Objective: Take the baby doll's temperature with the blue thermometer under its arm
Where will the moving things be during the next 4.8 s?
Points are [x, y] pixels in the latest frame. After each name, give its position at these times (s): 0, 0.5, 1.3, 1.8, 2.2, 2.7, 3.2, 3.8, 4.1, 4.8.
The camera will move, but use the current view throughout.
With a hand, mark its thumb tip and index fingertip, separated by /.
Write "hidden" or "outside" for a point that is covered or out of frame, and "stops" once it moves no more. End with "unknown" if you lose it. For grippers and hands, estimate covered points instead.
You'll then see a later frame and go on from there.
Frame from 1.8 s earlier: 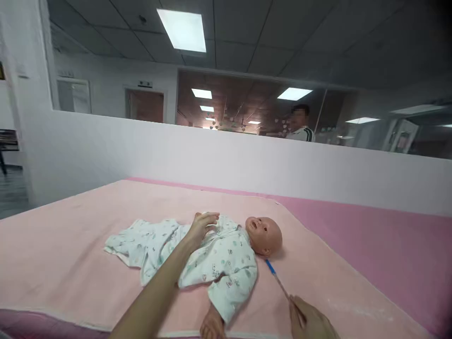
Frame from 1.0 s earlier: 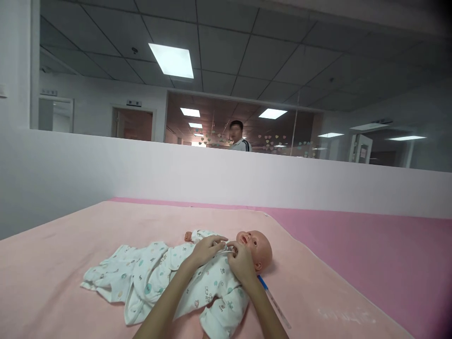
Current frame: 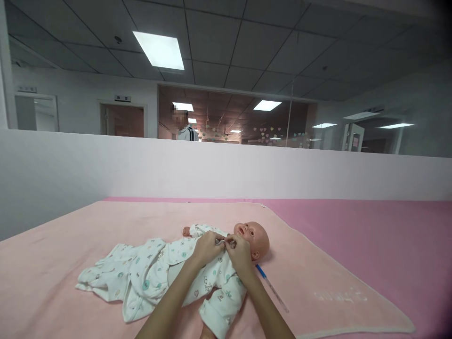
left hand: [222, 244]/[226, 242] [221, 242]/[225, 242] [220, 243]/[225, 241] [220, 244]/[225, 242] [220, 245]/[226, 245] [208, 255]/[211, 246] [207, 252]/[212, 251] stops
right hand: [229, 243]/[224, 243] [228, 242]/[224, 240] [231, 244]/[225, 243] [228, 246]/[226, 249] [228, 246]/[226, 250] [216, 249]/[210, 245] stops

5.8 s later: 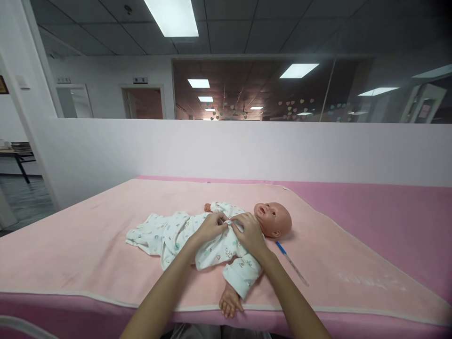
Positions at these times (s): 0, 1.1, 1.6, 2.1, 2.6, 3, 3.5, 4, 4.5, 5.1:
left hand: [227, 224]/[230, 224] [227, 225]/[229, 225] [228, 226]/[229, 225] [228, 222]/[230, 225] [227, 222]/[230, 226] [229, 223]/[229, 227] [228, 223]/[229, 226] [227, 223]/[231, 224] [215, 221]/[213, 230] [215, 240]/[216, 230]
right hand: [234, 224]/[231, 222] [234, 224]/[231, 222] [233, 224]/[230, 222] [233, 224]/[232, 224] [231, 226]/[231, 226] [231, 226]/[231, 226] [231, 226]/[230, 226] [231, 227]/[229, 229] [218, 231]/[216, 227] [218, 229]/[218, 229]

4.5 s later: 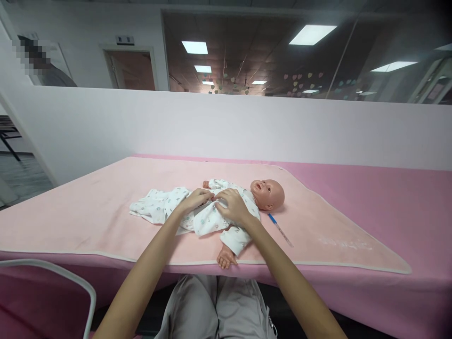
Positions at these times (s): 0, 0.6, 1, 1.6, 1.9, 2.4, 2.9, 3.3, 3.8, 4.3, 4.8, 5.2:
left hand: [214, 196]/[212, 203] [214, 212]/[215, 203] [211, 207]/[213, 204] [210, 205]/[214, 204] [209, 205]/[214, 205] [210, 206]/[212, 205] [213, 201]/[213, 206] [213, 202]/[215, 202] [210, 202]/[213, 204] [213, 201]/[214, 205] stops
right hand: [217, 204]/[215, 201] [217, 202]/[217, 202] [217, 201]/[216, 202] [216, 201]/[216, 201] [216, 201]/[217, 202] [214, 202]/[216, 201] [212, 205]/[214, 201] [212, 205]/[212, 200] [212, 205]/[214, 198] [238, 210]/[237, 206] [285, 231]/[289, 232] [284, 231]/[285, 232]

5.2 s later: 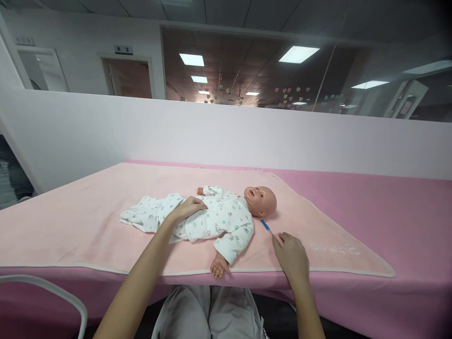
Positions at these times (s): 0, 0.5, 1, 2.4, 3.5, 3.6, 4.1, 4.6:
thermometer with blue cap: [274, 236] [274, 236] [273, 236] [275, 237] [275, 236] [275, 233] [227, 193] [215, 197]
left hand: [208, 207]/[205, 214] [208, 207]/[203, 214] [208, 207]/[205, 213] [209, 207]/[209, 207] [208, 207]/[209, 207] [208, 206]/[208, 207] [207, 197]/[210, 191] [206, 194]/[212, 193]
right hand: [276, 238]/[278, 238] [276, 237]/[277, 241] [275, 237]/[277, 241] [279, 239]/[279, 242] [279, 238]/[279, 242] [281, 237]/[281, 240] [237, 195]/[237, 197] [220, 197]/[220, 197]

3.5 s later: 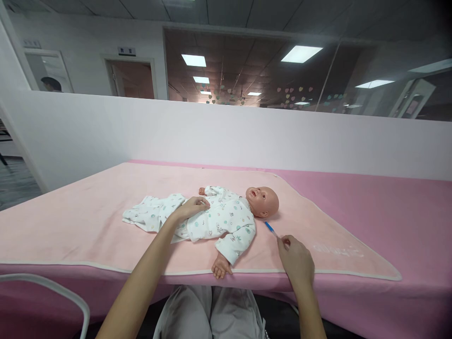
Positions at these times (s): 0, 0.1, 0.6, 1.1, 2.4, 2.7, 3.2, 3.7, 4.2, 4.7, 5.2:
thermometer with blue cap: [278, 237] [277, 234] [230, 193] [217, 197] [218, 198] stops
left hand: [210, 207]/[211, 207] [210, 207]/[210, 207] [208, 197]/[211, 191] [208, 194]/[213, 193] [210, 197]/[214, 195] [211, 199]/[215, 195] [211, 200]/[216, 196] stops
right hand: [281, 239]/[281, 243] [283, 238]/[283, 241] [238, 196]/[239, 198] [222, 198]/[222, 197] stops

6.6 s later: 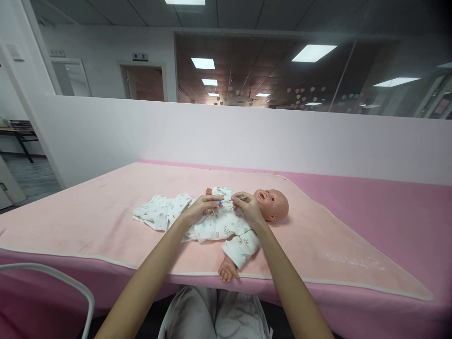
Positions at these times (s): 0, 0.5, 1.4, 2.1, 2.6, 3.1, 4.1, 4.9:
thermometer with blue cap: [227, 201] [227, 200] [228, 201] [228, 197] [254, 193] [277, 189] [283, 226] [284, 242]
right hand: [233, 198]/[233, 198] [232, 198]/[233, 198] [233, 199]/[233, 199] [236, 193]/[234, 194] [251, 177]/[258, 185] [281, 163]/[275, 175] [286, 232]/[284, 226] [286, 243]/[288, 247]

